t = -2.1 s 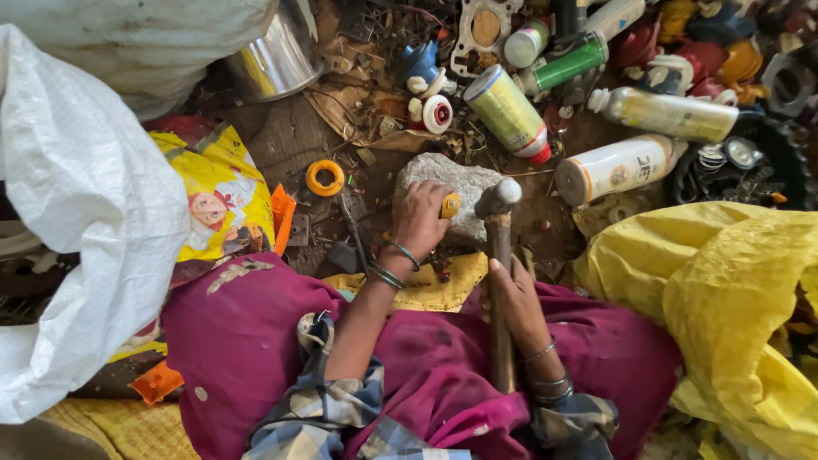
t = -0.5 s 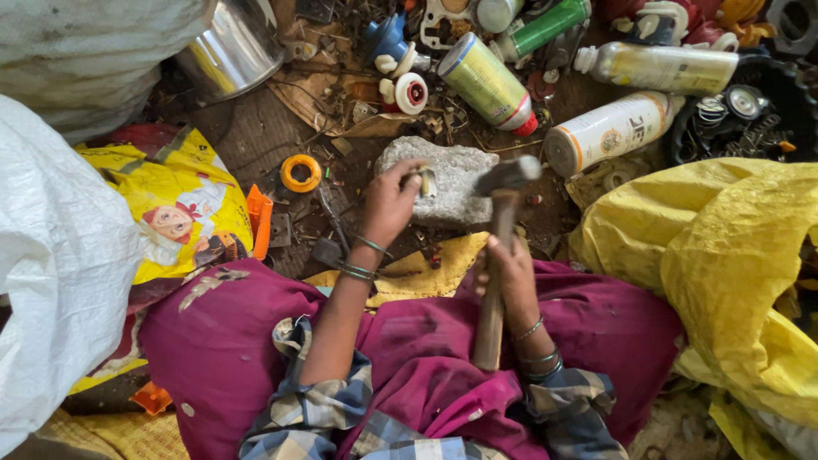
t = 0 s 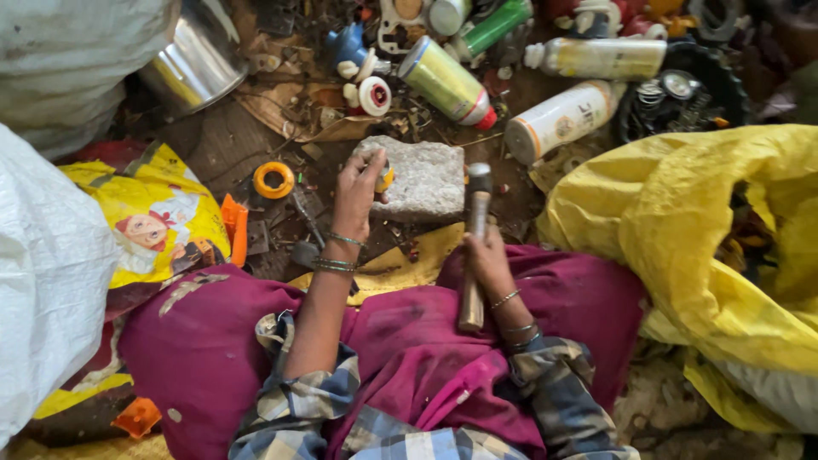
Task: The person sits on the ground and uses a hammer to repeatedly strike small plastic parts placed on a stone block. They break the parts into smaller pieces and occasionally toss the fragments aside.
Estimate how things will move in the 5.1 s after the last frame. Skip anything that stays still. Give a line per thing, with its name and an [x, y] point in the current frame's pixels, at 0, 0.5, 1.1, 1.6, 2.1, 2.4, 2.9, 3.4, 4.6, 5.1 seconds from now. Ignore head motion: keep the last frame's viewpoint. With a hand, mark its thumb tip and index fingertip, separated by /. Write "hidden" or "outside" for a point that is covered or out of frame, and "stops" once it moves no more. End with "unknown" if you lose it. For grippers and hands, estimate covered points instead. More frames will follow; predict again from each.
wooden-handled hammer: [477, 236] [476, 244] [474, 243] [474, 243] [470, 236] [469, 237] [470, 247] [470, 259] stops
small yellow plastic part: [382, 178] [480, 268] hidden hidden hidden hidden hidden hidden hidden hidden
red plastic valve part with cream cap: [564, 4] [564, 4] [564, 4] [564, 4] [564, 4] [564, 4] [564, 4] [564, 4] [555, 23] [562, 22]
left hand: [381, 154]/[386, 158] [462, 226]/[467, 191] [394, 171]/[392, 163] [405, 176]/[399, 165] [482, 269]/[470, 219] [469, 262]/[471, 231] [467, 265]/[473, 243] [433, 192]/[433, 190] [419, 186]/[419, 184] [420, 186]/[420, 186]
right hand: [466, 233]/[471, 231] [494, 231]/[477, 232] [598, 272]/[588, 271] [724, 164]/[724, 163] [485, 218]/[492, 187] [494, 199]/[500, 182] [501, 200]/[511, 182] [572, 25]/[591, 8] [548, 24]/outside outside/[584, 2]

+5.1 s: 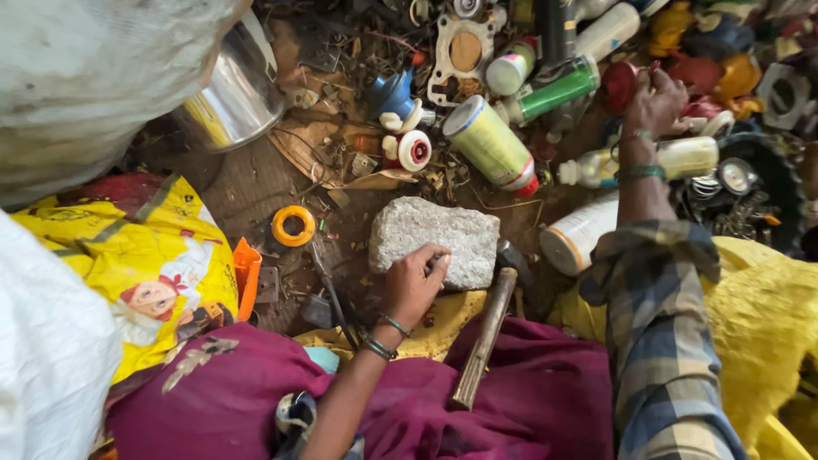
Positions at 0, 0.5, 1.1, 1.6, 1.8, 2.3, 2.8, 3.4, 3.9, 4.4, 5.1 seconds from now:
wooden-handled hammer: [489, 322] [489, 322] [489, 322] [489, 322] [489, 322] [489, 322] [492, 326] [494, 298] [522, 321] [468, 334] [477, 335]
red plastic valve part with cream cap: [624, 86] [572, 269] [518, 322] [526, 323] [509, 317] [446, 270] [434, 256] [423, 266] [422, 267] [422, 273] [429, 274]
left hand: [449, 258]/[449, 255] [486, 296]/[477, 259] [518, 365]/[520, 286] [523, 339]/[515, 284] [510, 305]/[500, 285] [447, 258]/[439, 244] [424, 240]/[418, 235] [411, 234]/[404, 238] [409, 235]/[407, 232] [411, 241]/[409, 240] [418, 241]/[412, 233]
right hand: [645, 66]/[652, 69] [601, 269]/[582, 260] [555, 282]/[514, 270] [580, 287]/[523, 260] [557, 286]/[501, 263] [555, 281]/[522, 259] [532, 289]/[526, 269] [513, 300]/[491, 304] [507, 344]/[507, 338] [439, 384]/[471, 336] [448, 380]/[483, 336]

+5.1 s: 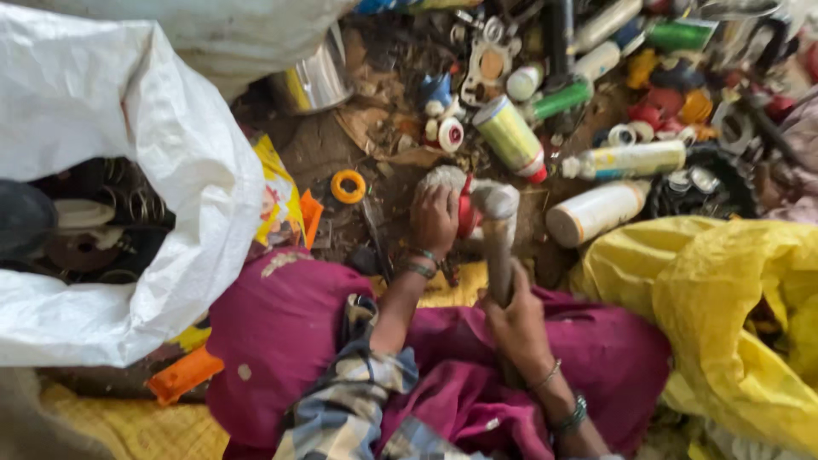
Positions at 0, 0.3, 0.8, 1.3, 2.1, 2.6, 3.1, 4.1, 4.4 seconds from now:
wooden-handled hammer: [500, 266] [619, 226] [519, 277] [535, 272] [529, 273] [529, 273] [565, 267] [523, 267] [627, 251]
red plastic valve part with cream cap: [463, 208] [462, 210] [459, 209] [461, 193] [461, 217] [440, 200] [450, 204] [457, 211] [455, 211]
left hand: [452, 185]/[445, 184] [451, 185]/[445, 188] [452, 183]/[442, 186] [457, 236]/[458, 167] [467, 211]/[456, 191] [434, 175]/[419, 178] [441, 182]/[428, 180] [448, 190]/[435, 184] [447, 187]/[435, 185]
right hand: [482, 284]/[511, 245] [548, 273]/[591, 248] [492, 289]/[502, 270] [491, 290]/[502, 268] [490, 288]/[497, 268] [497, 285]/[499, 278] [513, 307]/[526, 284] [493, 290]/[502, 261] [561, 305]/[577, 285]

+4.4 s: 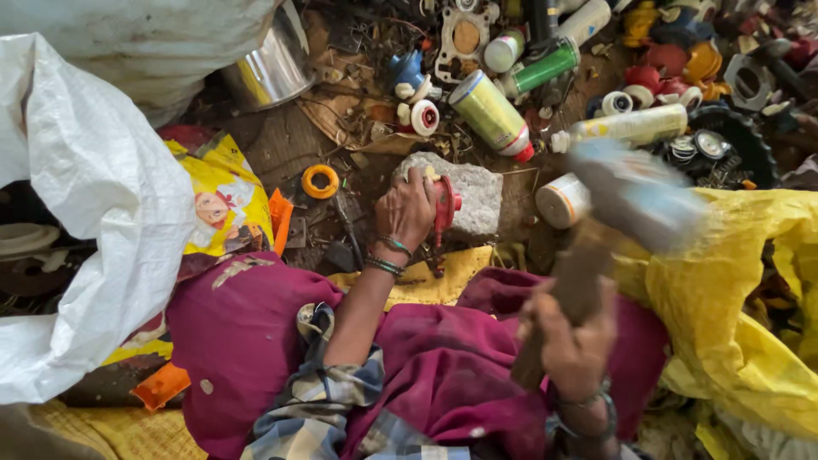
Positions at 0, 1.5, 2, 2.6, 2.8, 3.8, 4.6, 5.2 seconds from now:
wooden-handled hammer: [591, 249] [495, 263] [497, 264] [484, 249] [499, 252] [526, 238] [481, 246] [485, 246]
red plastic valve part with cream cap: [441, 202] [438, 183] [436, 190] [440, 196] [444, 196] [449, 201] stops
left hand: [431, 178]/[419, 176] [424, 180]/[420, 157] [415, 199]/[428, 164] [421, 194]/[427, 168] [421, 194]/[425, 166] [425, 199]/[426, 170] stops
right hand: [546, 299]/[563, 277] [489, 278]/[489, 274] [486, 285]/[489, 273] [480, 277]/[488, 251] [485, 283]/[493, 258] [490, 267]/[497, 251] [472, 267]/[487, 242] [483, 272]/[490, 258]

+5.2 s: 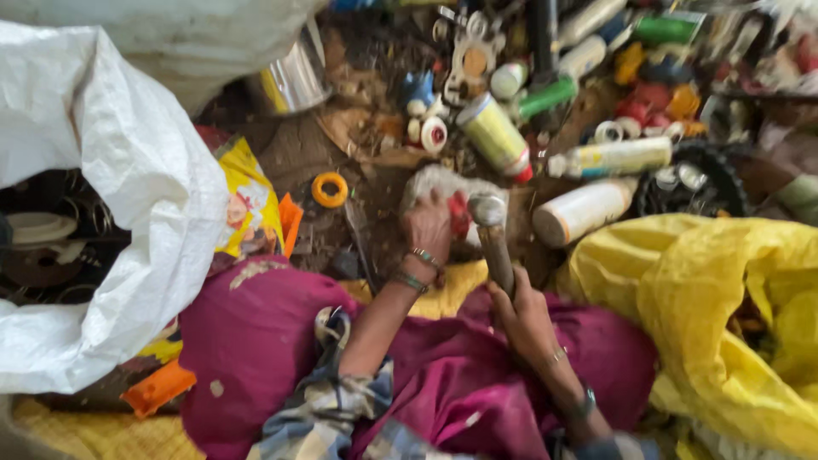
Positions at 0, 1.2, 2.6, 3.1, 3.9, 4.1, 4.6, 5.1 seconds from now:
wooden-handled hammer: [497, 258] [506, 266] [506, 265] [653, 245] [533, 243] [513, 266] [530, 290] [525, 295]
red plastic valve part with cream cap: [455, 215] [451, 215] [447, 195] [450, 199] [449, 196] [448, 193] [446, 197] [454, 193]
left hand: [439, 207]/[435, 185] [434, 226]/[430, 194] [436, 222]/[429, 178] [440, 229]/[431, 188] [432, 220]/[431, 187] [426, 212]/[429, 186] [450, 223]/[433, 189] [451, 211]/[444, 179]
right hand: [495, 282]/[502, 269] [502, 274]/[499, 280] [496, 278]/[497, 274] [588, 300]/[593, 269] [509, 271]/[504, 266] [500, 279]/[499, 275] [532, 278]/[520, 286] [526, 283]/[516, 282]

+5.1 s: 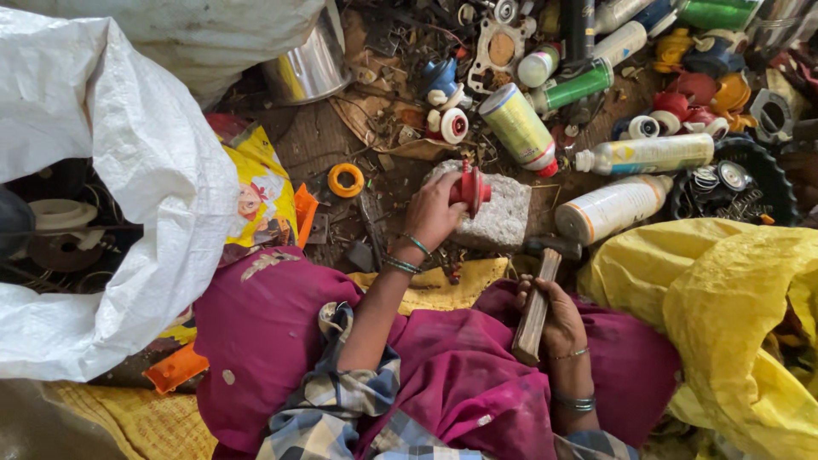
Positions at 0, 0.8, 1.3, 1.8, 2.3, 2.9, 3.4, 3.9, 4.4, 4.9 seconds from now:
wooden-handled hammer: [539, 294] [567, 266] [520, 251] [508, 248] [574, 239] [623, 242] [553, 253] [539, 277] [508, 281] [499, 281]
left hand: [465, 207]/[459, 175] [449, 219]/[456, 174] [448, 214]/[455, 176] [449, 207]/[463, 173] [449, 212]/[464, 181] [450, 209]/[458, 179] [445, 212]/[459, 178] [478, 237]/[465, 167] [470, 228]/[458, 165] [464, 227]/[451, 160]
right hand: [540, 282]/[530, 281] [531, 302]/[559, 276] [496, 271]/[524, 240] [498, 266]/[511, 245] [537, 271]/[550, 249] [559, 267]/[563, 265] [550, 257]/[541, 261] [547, 269]/[528, 269] [520, 261]/[498, 262] [512, 261]/[491, 261]

